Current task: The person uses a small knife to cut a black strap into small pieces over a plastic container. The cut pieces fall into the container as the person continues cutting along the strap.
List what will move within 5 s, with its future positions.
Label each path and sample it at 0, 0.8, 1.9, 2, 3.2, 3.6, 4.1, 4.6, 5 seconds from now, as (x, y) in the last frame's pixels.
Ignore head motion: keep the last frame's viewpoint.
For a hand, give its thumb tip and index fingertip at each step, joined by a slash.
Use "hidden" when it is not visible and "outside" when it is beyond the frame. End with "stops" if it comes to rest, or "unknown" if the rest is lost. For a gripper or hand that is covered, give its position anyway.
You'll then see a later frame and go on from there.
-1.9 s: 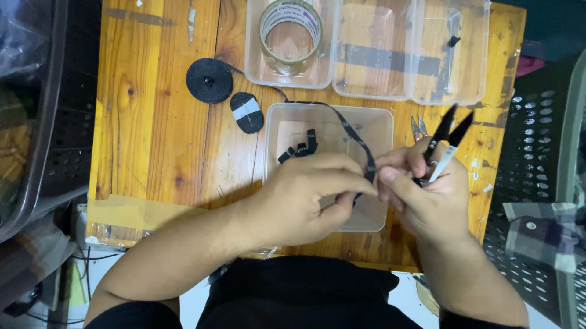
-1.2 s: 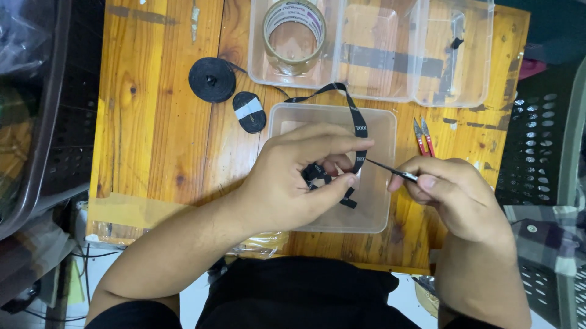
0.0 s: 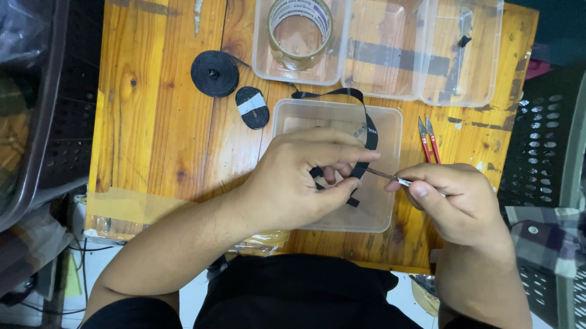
black and silver thread snips: (399, 181) (400, 180) (395, 182) (395, 181) (390, 180) (416, 178) (409, 167) (406, 173) (404, 176)
left hand: (356, 178)/(379, 158) (357, 178)/(380, 158) (360, 183)/(383, 159) (359, 183)/(382, 158) (360, 187)/(379, 155) (345, 164)/(370, 164) (359, 168)/(371, 160) stops
right hand: (412, 185)/(390, 191) (409, 184)/(390, 186) (406, 184)/(386, 187) (407, 186)/(386, 188) (400, 184)/(384, 187) (427, 178)/(409, 183) (422, 169)/(395, 181) (419, 174)/(393, 184) (417, 180)/(392, 186)

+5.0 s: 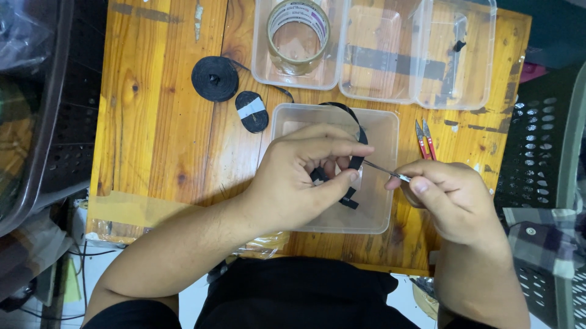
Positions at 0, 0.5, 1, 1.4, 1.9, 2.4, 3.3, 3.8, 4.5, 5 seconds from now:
black and silver thread snips: (401, 177) (397, 181) (397, 182) (396, 182) (391, 183) (412, 180) (399, 177) (397, 180) (429, 166) (437, 168)
black printed strap: (363, 138) (365, 143) (365, 144) (366, 145) (367, 145) (360, 142) (357, 146) (365, 153) (359, 168) (369, 168)
left hand: (357, 172)/(371, 155) (359, 177)/(373, 158) (358, 178)/(373, 159) (358, 178)/(375, 160) (359, 184)/(377, 161) (353, 164)/(367, 160) (361, 175)/(354, 177) (360, 182)/(360, 154) (362, 190)/(349, 158) (374, 213)/(376, 215)
right hand: (413, 182)/(389, 188) (406, 185)/(387, 189) (406, 184)/(386, 189) (405, 183)/(387, 188) (401, 183)/(383, 188) (422, 180)/(405, 186) (410, 181)/(383, 185) (408, 184)/(382, 185) (417, 178)/(422, 191) (385, 194)/(416, 193)

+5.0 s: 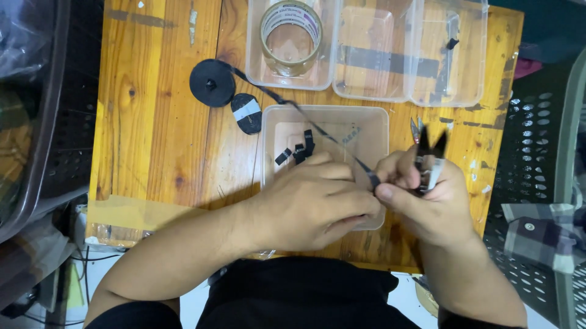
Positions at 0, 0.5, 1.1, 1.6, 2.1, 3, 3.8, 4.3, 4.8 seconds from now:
black and silver thread snips: (429, 164) (460, 153) (448, 155) (428, 174) (401, 181) (392, 178) stops
black printed strap: (363, 166) (391, 159) (388, 150) (370, 140) (368, 145) (359, 141) stops
left hand: (367, 211)/(370, 212) (369, 229)/(358, 193) (357, 201)/(366, 203) (350, 184)/(370, 157) (349, 174)/(369, 162) (349, 181)/(362, 153) stops
right hand: (378, 192)/(410, 190) (398, 178)/(430, 177) (400, 167)/(419, 175) (443, 174)/(414, 192) (415, 182)/(393, 192) (400, 181)/(382, 186) stops

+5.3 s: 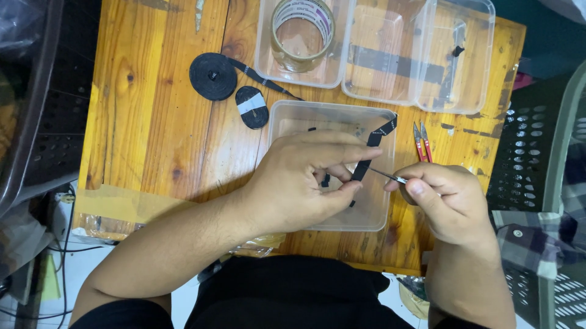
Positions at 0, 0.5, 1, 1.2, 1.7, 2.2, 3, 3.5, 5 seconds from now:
black and silver thread snips: (399, 180) (395, 180) (396, 180) (396, 180) (392, 181) (417, 168) (419, 176) (402, 171) (400, 182)
black printed strap: (375, 140) (376, 143) (376, 140) (376, 140) (380, 139) (382, 143) (407, 159) (386, 175) (378, 144)
left hand: (361, 183)/(379, 153) (361, 187)/(381, 156) (364, 187)/(379, 154) (362, 186)/(380, 153) (361, 189)/(381, 154) (350, 174)/(376, 163) (368, 212)/(386, 201) (368, 196)/(367, 197) (358, 184)/(383, 160)
right hand: (411, 183)/(388, 187) (406, 183)/(387, 188) (405, 184)/(387, 187) (406, 184)/(388, 187) (402, 183)/(385, 188) (431, 175)/(399, 174) (427, 172)/(415, 172) (413, 171)/(401, 169) (409, 194)/(393, 177)

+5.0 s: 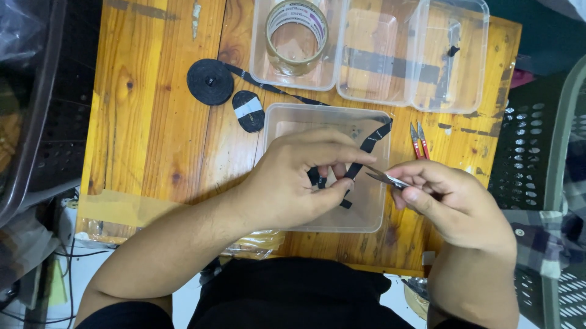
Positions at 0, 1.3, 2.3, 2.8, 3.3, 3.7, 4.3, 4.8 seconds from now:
black and silver thread snips: (396, 182) (389, 182) (389, 181) (387, 183) (393, 184) (401, 168) (389, 180) (380, 189)
black printed strap: (369, 144) (369, 146) (370, 146) (371, 147) (366, 139) (370, 146) (372, 153) (375, 155)
left hand: (351, 184)/(374, 160) (352, 184)/(376, 160) (353, 186)/(376, 162) (354, 188)/(379, 162) (349, 172)/(372, 159) (347, 170)/(355, 169) (345, 176)/(358, 152) (352, 187)/(374, 187)
right hand: (405, 193)/(388, 177) (399, 187)/(385, 180) (399, 187)/(385, 180) (395, 188)/(383, 181) (400, 189)/(390, 181) (416, 168)/(401, 176) (401, 185)/(386, 180) (389, 192)/(376, 185)

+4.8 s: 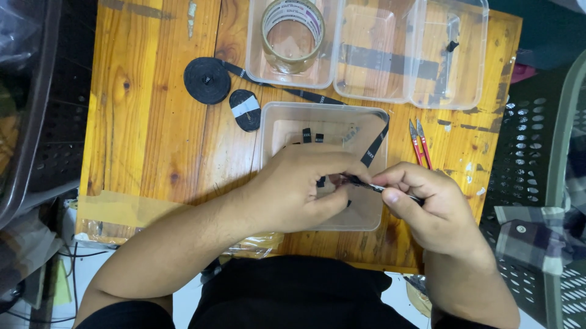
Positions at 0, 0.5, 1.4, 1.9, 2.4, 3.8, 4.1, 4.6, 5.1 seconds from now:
black and silver thread snips: (377, 188) (393, 183) (388, 181) (387, 182) (386, 183) (411, 179) (412, 178) (398, 178) (389, 178)
black printed strap: (371, 154) (369, 146) (360, 139) (361, 141) (362, 143) (359, 137) (358, 141) (360, 135) (358, 133)
left hand: (348, 186)/(370, 187) (355, 175)/(372, 161) (349, 178)/(366, 157) (350, 180)/(367, 160) (351, 182)/(369, 162) (347, 174)/(363, 159) (347, 167)/(360, 167) (346, 176)/(367, 153) (347, 173)/(366, 152)
right hand: (386, 191)/(373, 184) (402, 187)/(387, 181) (399, 186)/(385, 181) (397, 188)/(385, 181) (396, 188)/(383, 181) (423, 183)/(408, 176) (425, 184)/(408, 176) (409, 182)/(393, 177) (400, 184)/(386, 178)

